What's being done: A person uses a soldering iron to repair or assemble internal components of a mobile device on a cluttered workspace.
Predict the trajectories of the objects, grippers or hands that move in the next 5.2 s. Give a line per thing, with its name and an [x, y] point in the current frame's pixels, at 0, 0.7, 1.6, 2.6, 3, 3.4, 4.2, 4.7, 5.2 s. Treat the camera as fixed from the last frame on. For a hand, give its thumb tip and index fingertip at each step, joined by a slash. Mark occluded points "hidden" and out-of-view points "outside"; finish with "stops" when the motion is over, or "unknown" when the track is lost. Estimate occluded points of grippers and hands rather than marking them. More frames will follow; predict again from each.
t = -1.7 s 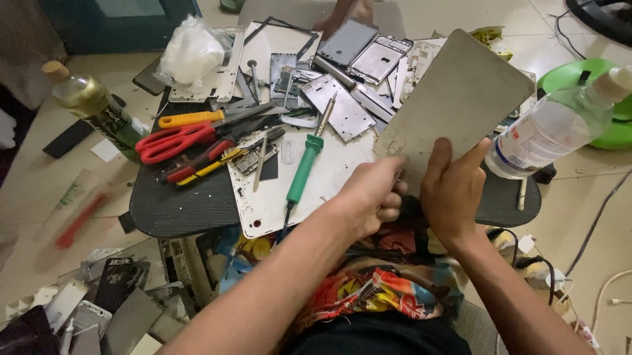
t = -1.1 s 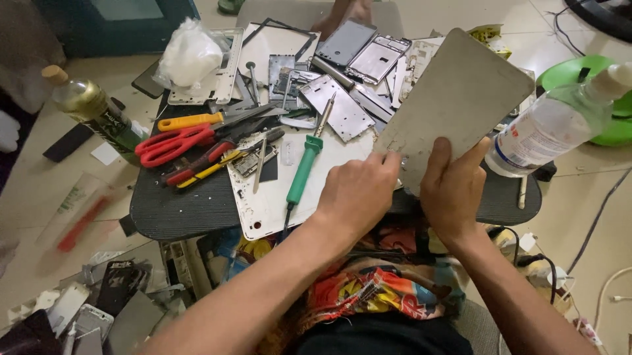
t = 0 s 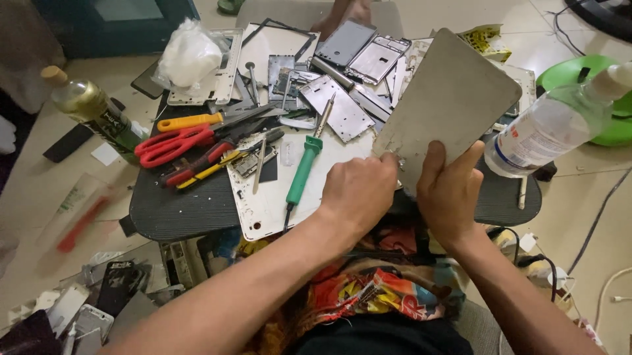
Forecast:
white tablet back cover: [445, 108] [440, 110] [399, 158] [399, 192] [389, 199] [389, 199] [388, 188] stops
left hand: [379, 170]/[377, 170] [375, 172]/[373, 181] [337, 131]/[353, 152] [332, 189]/[329, 198] [390, 179]/[392, 185] [400, 165]/[391, 177] [407, 163]/[394, 162] [408, 152]/[396, 161] [408, 152]/[397, 158]
right hand: [432, 144]/[451, 149] [427, 145]/[444, 153] [434, 159]/[424, 152] [430, 170]/[442, 155] [417, 169]/[426, 151] [420, 170]/[426, 156] [421, 168]/[430, 153] [420, 171]/[433, 165] [418, 169]/[434, 166]

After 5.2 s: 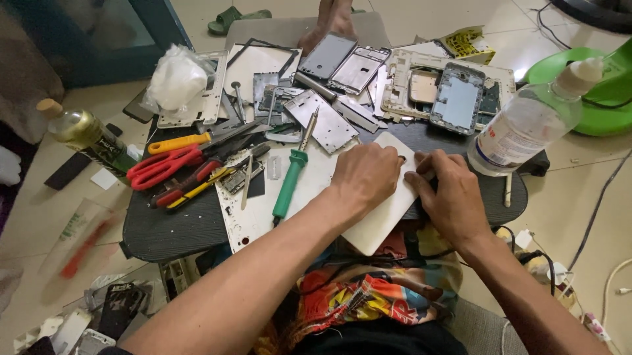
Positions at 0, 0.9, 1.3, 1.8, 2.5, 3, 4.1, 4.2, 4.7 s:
left hand: [393, 159]/[384, 166] [392, 157]/[383, 168] [381, 147]/[375, 168] [379, 148]/[376, 158] [385, 152]/[379, 159] [383, 154]/[377, 155] [378, 156]/[374, 151] stops
right hand: [404, 175]/[420, 171] [405, 174]/[421, 169] [406, 172]/[412, 159] [407, 172]/[408, 164] [400, 166]/[406, 161] [399, 165]/[400, 165] [407, 167]/[412, 164] stops

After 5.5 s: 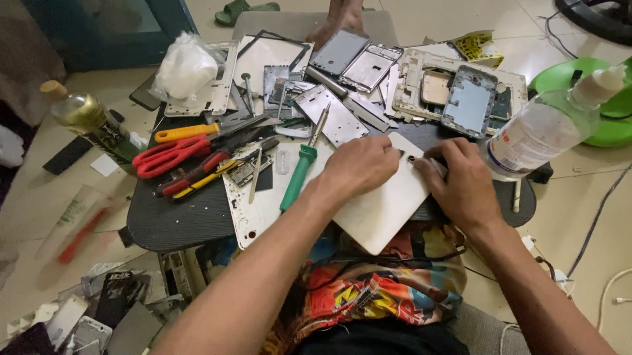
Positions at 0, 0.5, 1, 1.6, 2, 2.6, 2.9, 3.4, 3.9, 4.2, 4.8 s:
white tablet back cover: [387, 192] [387, 195] [386, 192] [383, 190] [382, 190] [381, 191] [383, 190] [387, 189] [412, 181] [419, 189] [418, 192]
thin metal pry knife: hidden hidden hidden [412, 154] [408, 153] [414, 144] [393, 144] [380, 162] [371, 145] [360, 151] [369, 170]
left hand: [390, 154]/[387, 164] [393, 174]/[394, 166] [402, 160]/[396, 162] [399, 151]/[401, 141] [380, 156]/[391, 147] [400, 150]/[396, 154] [380, 145]/[377, 155] [368, 165]/[360, 172] [365, 154]/[362, 177] [354, 152]/[348, 167] [357, 170]/[347, 184]
right hand: [420, 162]/[431, 156] [428, 166]/[433, 163] [423, 166]/[435, 161] [421, 167]/[435, 161] [422, 167]/[434, 162] [419, 166]/[432, 161] [420, 166]/[433, 159] [403, 196]/[449, 209] [430, 160]/[437, 150] [399, 153]/[409, 153] [399, 155]/[408, 159]

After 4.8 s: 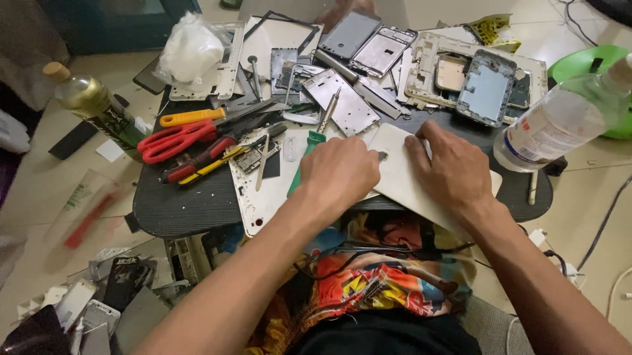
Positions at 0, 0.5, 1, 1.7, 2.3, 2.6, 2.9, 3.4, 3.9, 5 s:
white tablet back cover: [430, 179] [431, 180] [428, 181] [429, 181] [428, 180] [431, 179] [431, 179] [431, 176] [427, 167] [411, 157]
green soldering iron: [314, 142] [314, 142] [314, 142] [314, 142] [314, 142] [314, 142] [314, 142] [314, 142] [314, 142] [304, 124]
thin metal pry knife: [380, 156] hidden hidden hidden hidden hidden [383, 150] [371, 147] [286, 112] hidden
left hand: [368, 156]/[356, 170] [376, 158]/[364, 159] [377, 155]/[363, 175] [373, 156]/[362, 175] [377, 157]/[358, 173] [381, 156]/[362, 169] [376, 151]/[357, 165] [364, 153]/[361, 156] [282, 141]/[285, 139] [295, 127]/[306, 100]
right hand: [411, 140]/[420, 145] [415, 138]/[424, 143] [411, 141]/[420, 145] [411, 139]/[421, 146] [411, 141]/[421, 146] [413, 139]/[423, 144] [411, 138]/[422, 144] [416, 130]/[423, 136] [421, 125]/[429, 126] [410, 114]/[418, 114]

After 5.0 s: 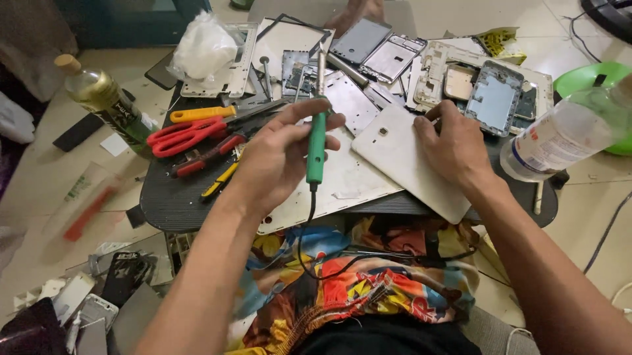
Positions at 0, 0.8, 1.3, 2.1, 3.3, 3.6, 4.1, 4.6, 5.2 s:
white tablet back cover: [419, 163] [416, 165] [417, 165] [416, 166] [419, 165] [415, 167] [410, 163] [402, 171] [418, 131]
green soldering iron: [319, 123] [308, 144] [315, 152] [311, 151] [314, 152] [314, 153] [310, 151] [310, 151] [310, 143]
left hand: [308, 126]/[321, 100] [306, 140]/[307, 139] [313, 136]/[318, 154] [300, 136]/[307, 155] [305, 137]/[311, 152] [308, 137]/[316, 152] [304, 140]/[308, 148] [303, 138]/[307, 150] [310, 133]/[315, 140]
right hand: [420, 120]/[427, 121] [411, 123]/[416, 132] [411, 123]/[416, 130] [409, 125]/[415, 132] [413, 124]/[419, 128] [428, 141]/[447, 128] [439, 171]/[489, 173] [418, 203]/[450, 187] [470, 118]/[468, 124]

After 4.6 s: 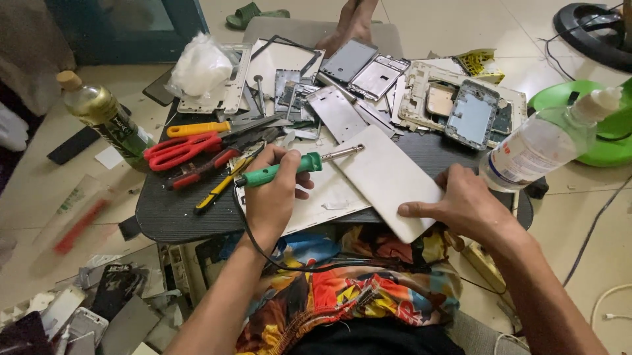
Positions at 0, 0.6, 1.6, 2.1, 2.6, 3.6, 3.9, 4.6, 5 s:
white tablet back cover: [389, 183] [402, 146] [401, 149] [400, 150] stops
green soldering iron: [300, 165] [301, 157] [315, 177] [314, 177] [317, 180] stops
left hand: [294, 153]/[298, 163] [301, 148]/[306, 155] [318, 162]/[322, 175] [317, 164]/[321, 176] [324, 167]/[326, 179] stops
right hand: [404, 213]/[434, 199] [449, 134]/[448, 140] [448, 130]/[447, 149] [447, 131]/[447, 150] stops

